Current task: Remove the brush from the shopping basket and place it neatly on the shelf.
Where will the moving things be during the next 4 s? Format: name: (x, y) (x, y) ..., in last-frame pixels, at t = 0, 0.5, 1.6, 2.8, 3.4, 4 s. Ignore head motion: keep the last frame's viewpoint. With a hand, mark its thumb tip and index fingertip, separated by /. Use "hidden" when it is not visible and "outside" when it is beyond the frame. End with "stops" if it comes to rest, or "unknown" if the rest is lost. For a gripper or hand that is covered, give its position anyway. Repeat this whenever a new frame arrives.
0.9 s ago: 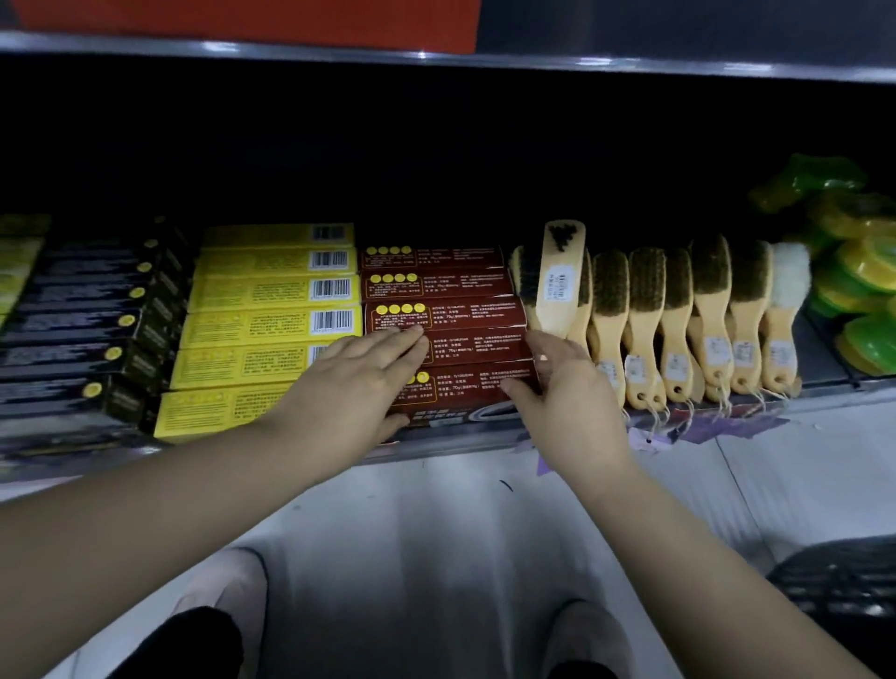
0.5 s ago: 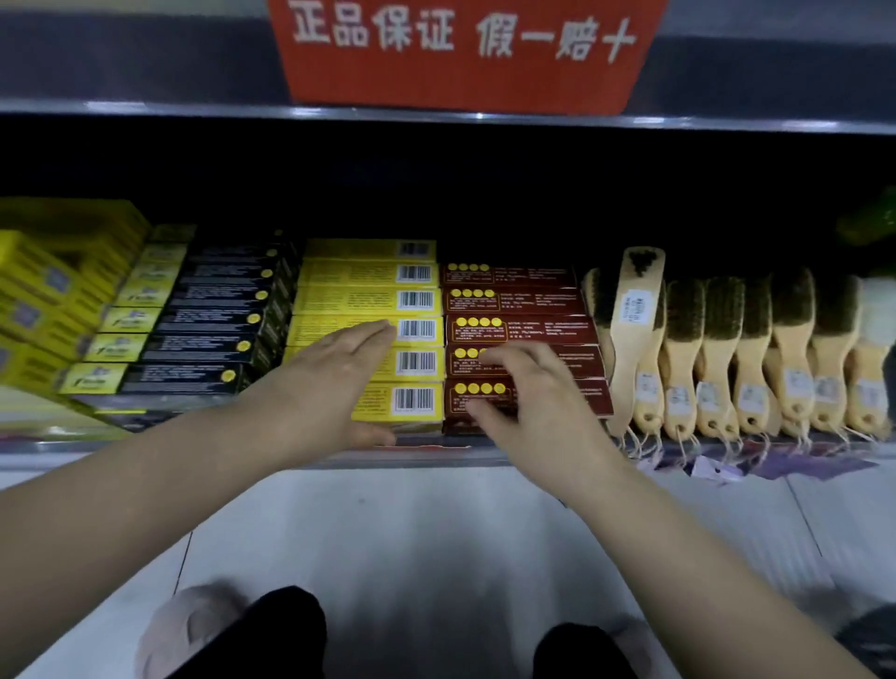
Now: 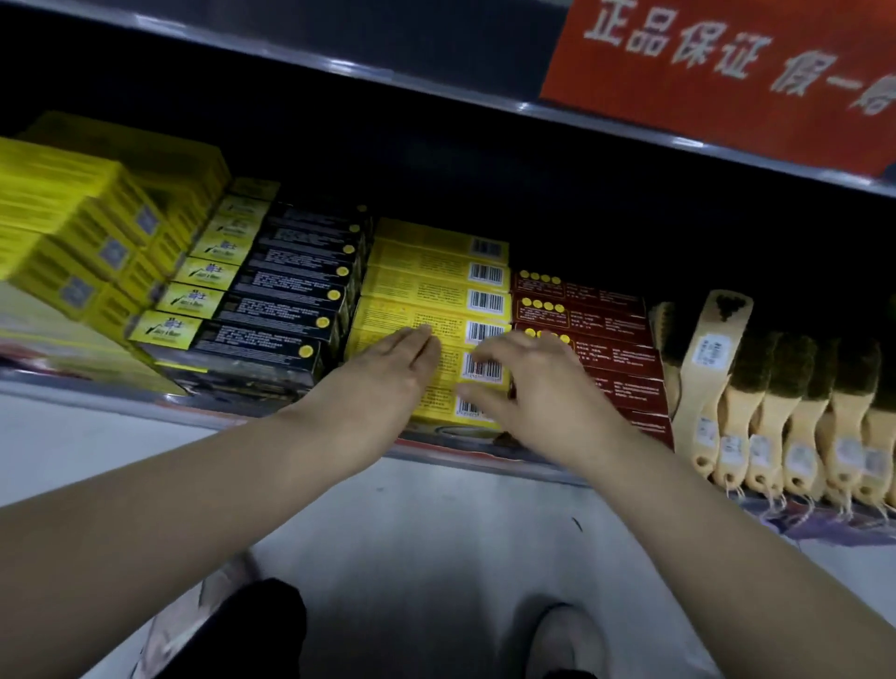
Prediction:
bunch of three yellow shoe polish boxes with red logos: (56, 213) (56, 213) (56, 213) (56, 213) (107, 222) (110, 221)
left hand: (395, 395)/(445, 321) (397, 398)/(443, 324) (277, 359)/(231, 253) (124, 320)/(171, 262) outside outside
right hand: (450, 384)/(463, 338) (414, 284)/(416, 242) (285, 381)/(282, 298) (221, 292)/(264, 208) outside/(113, 163) (9, 267)/(97, 171)

